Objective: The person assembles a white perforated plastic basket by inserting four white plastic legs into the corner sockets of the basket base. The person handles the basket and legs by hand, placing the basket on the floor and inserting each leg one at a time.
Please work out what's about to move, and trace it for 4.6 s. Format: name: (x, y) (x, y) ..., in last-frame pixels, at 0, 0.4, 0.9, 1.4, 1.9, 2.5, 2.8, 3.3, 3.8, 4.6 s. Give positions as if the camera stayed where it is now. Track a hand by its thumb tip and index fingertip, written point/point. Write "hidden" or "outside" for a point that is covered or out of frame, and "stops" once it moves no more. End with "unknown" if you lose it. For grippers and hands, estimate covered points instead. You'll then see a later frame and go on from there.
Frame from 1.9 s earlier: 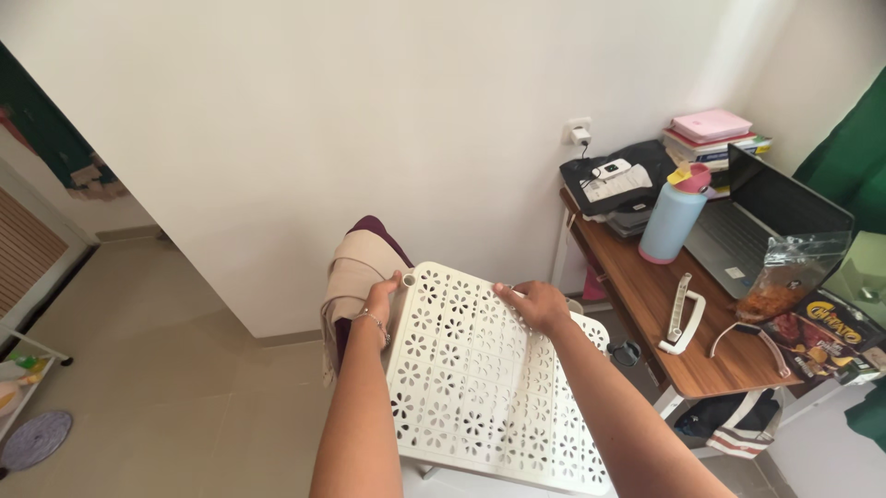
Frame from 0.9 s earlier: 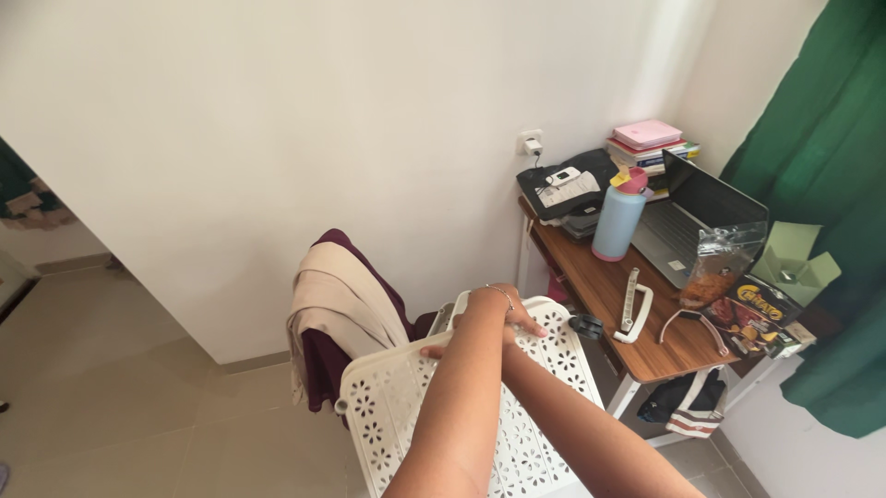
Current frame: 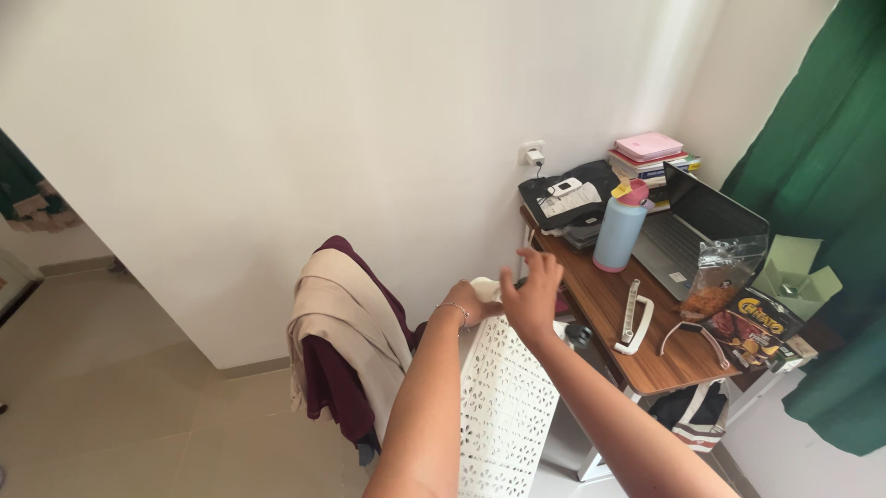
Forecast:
white perforated plastic basket: (504, 401) (501, 401) (510, 408) (509, 405) (510, 409) (495, 398) (484, 404) (473, 410) (489, 401) (510, 386)
black caster wheel: (521, 284) (512, 283) (519, 289) (504, 297) (503, 299) (529, 284) (522, 321) (504, 379) (512, 387) hidden
black caster wheel: (577, 333) (567, 326) (576, 317) (565, 304) (566, 313) (529, 322) (514, 326) (490, 331) (503, 328) (510, 282)
left hand: (508, 313)/(481, 299) (494, 317)/(468, 307) (504, 325)/(462, 297) (501, 330)/(479, 300) (503, 333)/(473, 316) (476, 342)/(461, 323) (471, 340)/(444, 323) (455, 346)/(435, 349) (473, 338)/(455, 337) (466, 326)/(462, 328)
right hand: (509, 276)/(514, 260) (495, 284)/(512, 280) (499, 293)/(510, 294) (484, 302)/(497, 301) (485, 304)/(498, 303) (508, 291)/(517, 286) (517, 311)/(518, 312) (499, 362)/(502, 355) (510, 368)/(502, 374) (507, 295)/(515, 297)

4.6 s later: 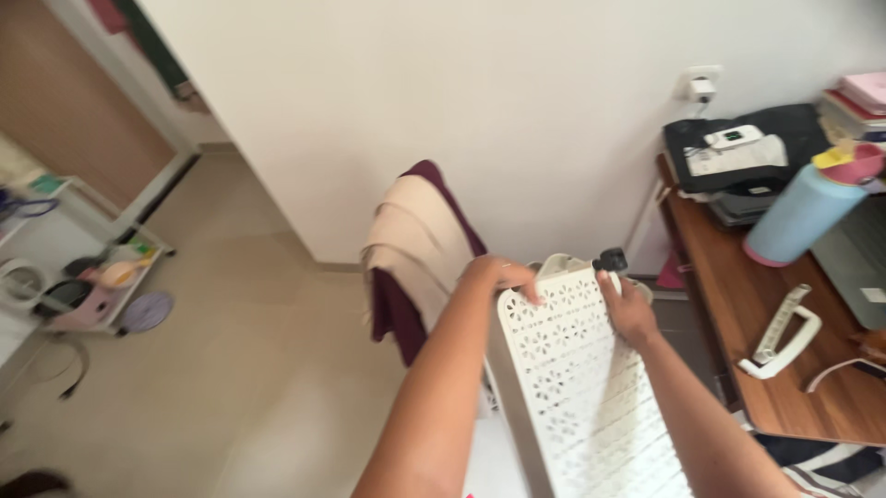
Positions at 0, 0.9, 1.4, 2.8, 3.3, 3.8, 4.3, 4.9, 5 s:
white perforated plastic basket: (581, 387) (533, 390) (526, 387) (539, 406) (534, 413) (544, 407) (559, 398) (545, 291) (545, 280)
black caster wheel: (611, 260) (569, 256) (552, 261) (569, 316) (564, 337) hidden hidden hidden hidden
left hand: (540, 306)/(534, 305) (543, 304)/(524, 285) (544, 301)/(518, 282) (519, 325)/(512, 320) (519, 347)/(516, 346) (523, 336)/(518, 328) (552, 316)/(535, 302) (590, 334)/(612, 283) (584, 327)/(608, 283)
right hand: (602, 275)/(612, 277) (558, 277)/(565, 237) (539, 248)/(550, 259) (554, 320)/(552, 314) (547, 339)/(543, 345) (551, 318)/(543, 327) (600, 300)/(579, 313) (665, 272)/(621, 275) (667, 269)/(623, 275)

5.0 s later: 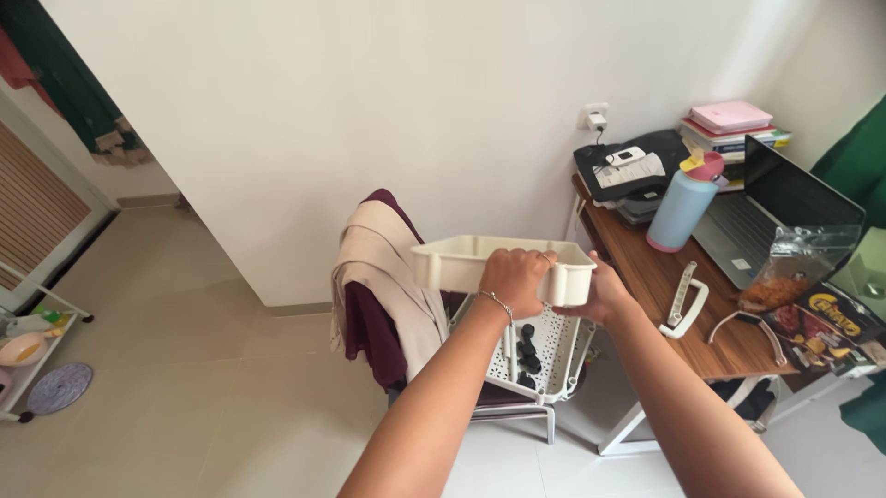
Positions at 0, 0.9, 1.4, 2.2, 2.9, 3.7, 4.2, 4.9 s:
white perforated plastic basket: (501, 268) (522, 293) (518, 304) (531, 304) (614, 360) outside outside outside
left hand: (536, 298)/(550, 262) (529, 301)/(512, 285) (455, 339)/(410, 314) (464, 328)/(452, 325) (508, 311)/(515, 311) (694, 397)/(694, 387) (757, 432)/(762, 416) (745, 427)/(755, 412)
right hand: (593, 252)/(561, 261) (576, 309)/(571, 297) (575, 342)/(582, 310) (584, 341)/(607, 329) (766, 384)/(757, 403) outside outside outside

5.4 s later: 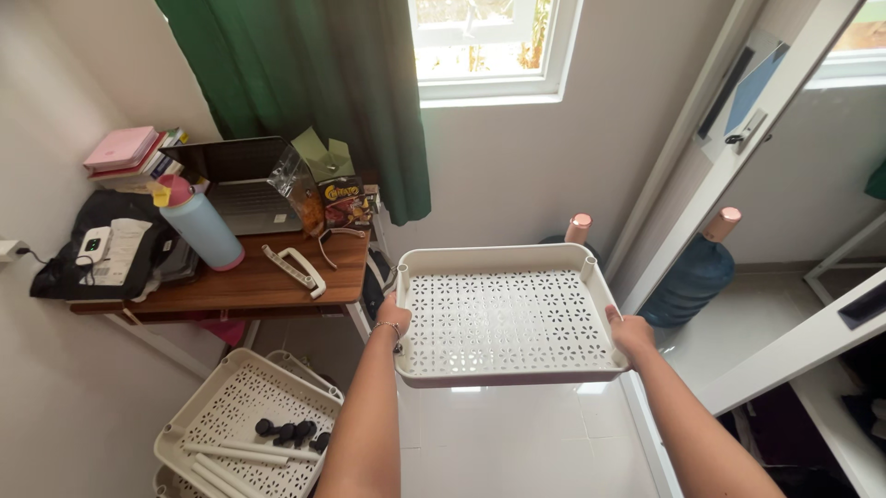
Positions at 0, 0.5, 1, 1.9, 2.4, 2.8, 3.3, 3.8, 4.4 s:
white perforated plastic basket: (504, 315) (509, 312) (509, 307) (515, 314) (536, 300) (538, 287) (540, 285) (534, 275) (529, 267)
left hand: (402, 314)/(403, 293) (407, 311)/(402, 295) (456, 303)/(426, 274) (553, 304)/(554, 293) (444, 259)/(463, 268) (419, 298)/(442, 299) (425, 288)/(448, 287) (421, 297)/(444, 288) (410, 303)/(439, 305)
right hand: (609, 306)/(610, 328) (603, 301)/(607, 320) (601, 296)/(604, 313) (551, 271)/(569, 280) (513, 284)/(527, 260) (550, 285)/(585, 278) (545, 281)/(578, 274) (561, 279)/(613, 312) (549, 294)/(550, 291)

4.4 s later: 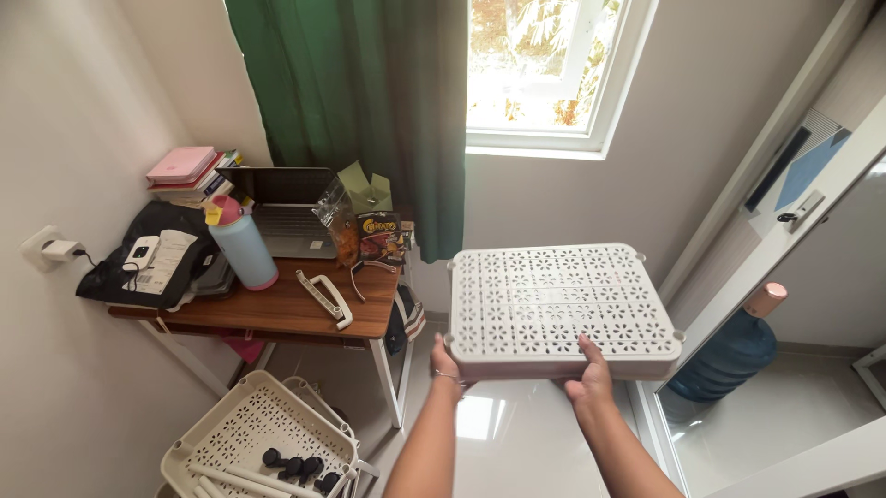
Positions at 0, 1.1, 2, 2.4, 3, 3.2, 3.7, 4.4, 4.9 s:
white perforated plastic basket: (561, 307) (422, 302) (238, 335) (247, 321) (274, 321) (285, 309) (338, 269) (348, 266) (346, 259)
black caster wheel: (312, 466) (312, 466) (312, 466) (296, 480) (290, 437) (288, 424) (234, 361) (240, 357) (249, 354)
left hand: (435, 331)/(463, 335) (349, 347)/(357, 341) (169, 434)/(186, 424) (182, 422)/(197, 410) (207, 404)/(225, 395) (225, 388)/(240, 375) (286, 348)/(299, 333) (290, 342)/(305, 328) (288, 345)/(316, 320)
right hand: (580, 338)/(580, 335) (463, 325)/(466, 320) (326, 458)/(309, 439) (331, 479)/(308, 463) (316, 455)/(313, 440) (334, 438)/(318, 430) (280, 374)/(262, 353) (266, 360)/(270, 351) (267, 351)/(293, 336)

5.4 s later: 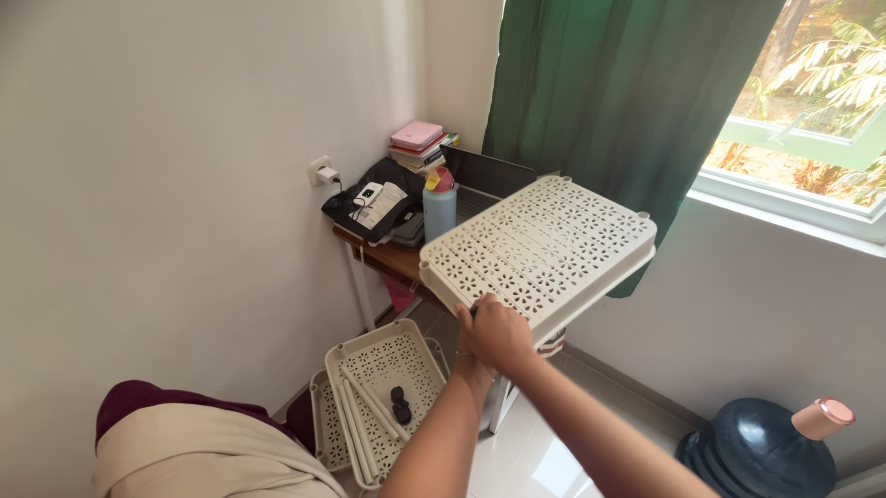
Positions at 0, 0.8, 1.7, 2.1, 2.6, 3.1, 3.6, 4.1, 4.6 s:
white perforated plastic basket: (540, 253) (521, 262) (462, 262) (419, 264) (408, 262) (423, 253) (408, 256) (379, 272) (368, 274)
black caster wheel: (475, 308) (442, 307) (346, 265) (296, 262) (282, 235) (315, 201) (307, 200) (276, 235) (269, 241)
left hand: (463, 303)/(490, 298) (453, 287)/(458, 287) (352, 299)/(371, 287) (434, 293)/(422, 292) (402, 294)/(396, 287) (414, 288)/(388, 296) (394, 290)/(379, 289) (369, 310)/(356, 307) (359, 310)/(344, 309)
right hand: (461, 307)/(485, 313) (570, 279)/(569, 294) (568, 289)/(558, 292) (520, 297)/(512, 289) (493, 272)/(492, 286) (470, 279)/(475, 283) (464, 282)/(461, 284) (429, 387)/(431, 378) (436, 433)/(435, 426)

